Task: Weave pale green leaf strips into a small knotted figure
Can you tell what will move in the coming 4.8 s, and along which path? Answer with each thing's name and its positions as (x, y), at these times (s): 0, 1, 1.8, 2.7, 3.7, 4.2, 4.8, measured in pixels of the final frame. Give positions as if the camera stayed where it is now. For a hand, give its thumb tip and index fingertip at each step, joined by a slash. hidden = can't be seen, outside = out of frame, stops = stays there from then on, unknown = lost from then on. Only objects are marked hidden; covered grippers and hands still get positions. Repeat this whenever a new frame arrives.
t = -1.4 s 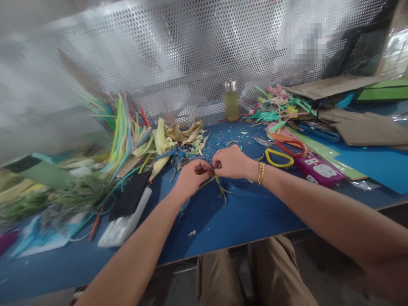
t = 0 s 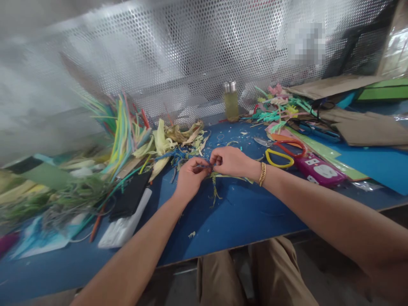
knotted pale green leaf strips: (214, 177) (213, 176) (214, 188) (208, 191) (206, 191) (203, 186) (206, 183)
left hand: (212, 170)/(208, 167) (212, 170)/(207, 165) (212, 185)/(211, 183) (202, 190)/(201, 189) (202, 187)/(201, 186) (200, 181)/(197, 181) (204, 176)/(200, 176)
right hand: (217, 168)/(213, 166) (216, 167)/(214, 167) (222, 179)/(221, 181) (221, 181)/(219, 183) (217, 187)/(214, 183) (218, 184)/(218, 186) (222, 175)/(220, 178)

